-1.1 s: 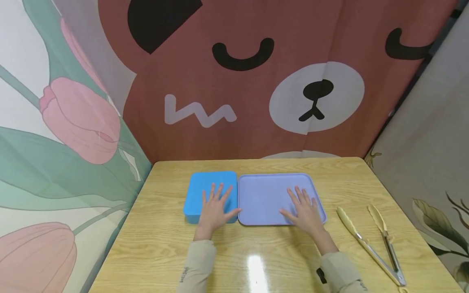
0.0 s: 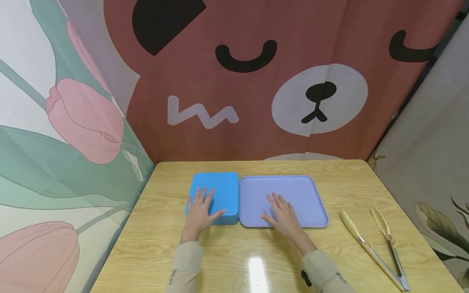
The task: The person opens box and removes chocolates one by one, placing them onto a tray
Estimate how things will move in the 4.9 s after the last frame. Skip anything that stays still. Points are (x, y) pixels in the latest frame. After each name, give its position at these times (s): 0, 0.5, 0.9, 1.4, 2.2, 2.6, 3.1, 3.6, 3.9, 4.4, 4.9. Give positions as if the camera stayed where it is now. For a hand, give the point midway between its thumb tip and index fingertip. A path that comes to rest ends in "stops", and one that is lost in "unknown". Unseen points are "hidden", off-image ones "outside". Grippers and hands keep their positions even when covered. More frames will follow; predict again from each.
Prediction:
left hand: (221, 201) (214, 200) (208, 201) (202, 203) (200, 206) stops
right hand: (266, 206) (254, 211) (248, 212) (242, 209) (238, 207) stops

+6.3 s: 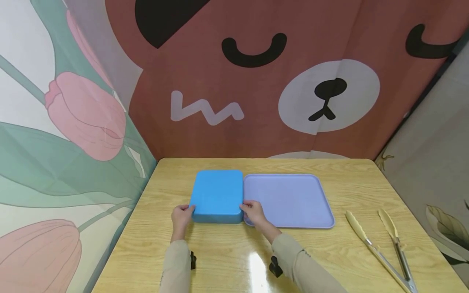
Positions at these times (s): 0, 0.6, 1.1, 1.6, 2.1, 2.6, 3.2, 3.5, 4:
left hand: (193, 206) (189, 208) (191, 206) (190, 203) (190, 202) (190, 200) stops

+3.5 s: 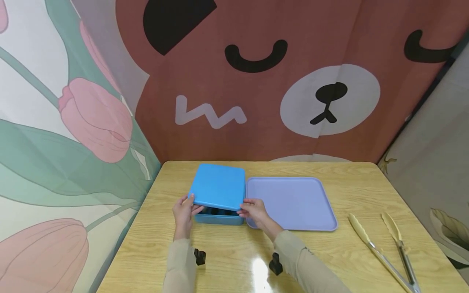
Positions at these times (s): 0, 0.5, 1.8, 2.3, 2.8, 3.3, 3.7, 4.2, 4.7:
blue square box lid: (218, 186) (217, 185) (204, 185) (194, 187) (177, 188) (168, 192) (165, 195) (165, 198) (168, 199)
left hand: (192, 195) (193, 198) (180, 201) (170, 203) (151, 208) (141, 211) (137, 213) (136, 214) (140, 212)
right hand: (243, 203) (243, 202) (243, 203) (248, 206) (252, 208) (254, 210) stops

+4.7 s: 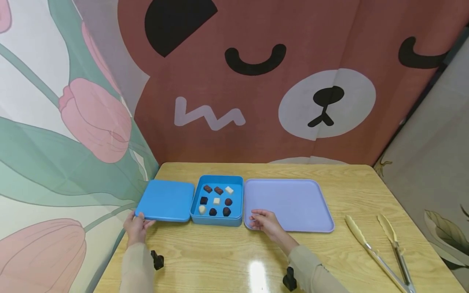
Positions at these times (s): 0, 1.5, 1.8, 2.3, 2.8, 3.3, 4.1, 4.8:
left hand: (138, 213) (144, 220) (145, 222) (144, 222) (145, 223) (141, 219) (183, 199) (205, 206)
right hand: (254, 214) (254, 217) (255, 218) (256, 220) (257, 221) (258, 221) (261, 221) (267, 222)

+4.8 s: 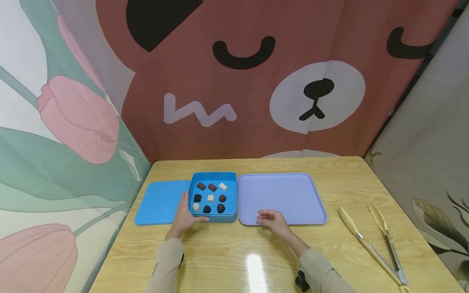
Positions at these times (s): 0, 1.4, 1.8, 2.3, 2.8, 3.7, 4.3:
right hand: (261, 218) (270, 217) (279, 219) (290, 223) (304, 225) (342, 234) (371, 242)

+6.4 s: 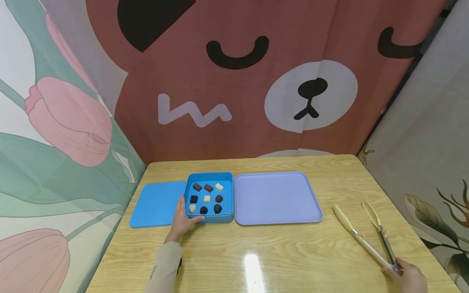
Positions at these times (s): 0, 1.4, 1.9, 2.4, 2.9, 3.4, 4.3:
yellow-tipped metal tongs: (372, 241) hidden hidden hidden (358, 223) (342, 220) (321, 222)

